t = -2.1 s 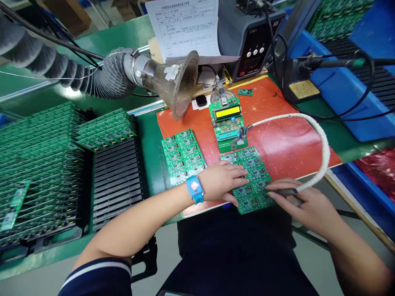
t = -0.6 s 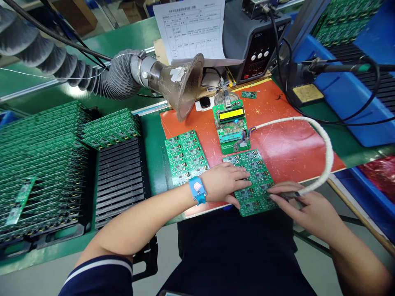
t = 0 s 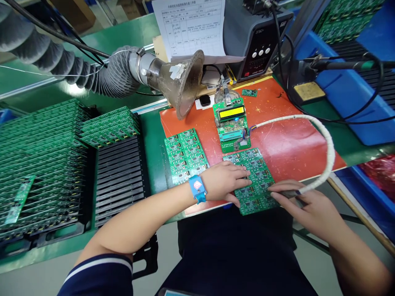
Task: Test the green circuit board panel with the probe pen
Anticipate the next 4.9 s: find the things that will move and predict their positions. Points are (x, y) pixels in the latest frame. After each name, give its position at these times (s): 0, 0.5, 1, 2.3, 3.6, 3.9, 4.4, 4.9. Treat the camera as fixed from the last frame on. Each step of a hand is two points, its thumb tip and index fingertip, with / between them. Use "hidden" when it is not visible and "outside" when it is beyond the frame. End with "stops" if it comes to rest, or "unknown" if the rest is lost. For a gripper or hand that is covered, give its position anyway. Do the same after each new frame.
probe pen with white wrapped cable: (289, 193) (289, 196) (271, 201) stops
left hand: (243, 205)/(250, 183) (242, 205)/(251, 182) (241, 205)/(251, 183) (250, 215)/(259, 169) (237, 218)/(254, 175) (234, 213)/(252, 178) (238, 199)/(250, 180) (228, 184)/(235, 163)
right hand: (275, 195)/(271, 192) (271, 198)/(267, 195) (257, 200)/(253, 198) (256, 201)/(252, 200) stops

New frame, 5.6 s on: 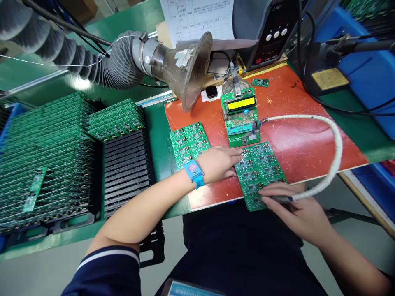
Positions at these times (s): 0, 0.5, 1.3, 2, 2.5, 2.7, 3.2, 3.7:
probe pen with white wrapped cable: (281, 199) (281, 199) (281, 200) (281, 199) (281, 188) (276, 184) stops
right hand: (266, 199)/(261, 197) (266, 199)/(262, 197) (266, 199)/(260, 197) (266, 199)/(260, 197) (266, 190)/(261, 187) (261, 185)/(257, 183) stops

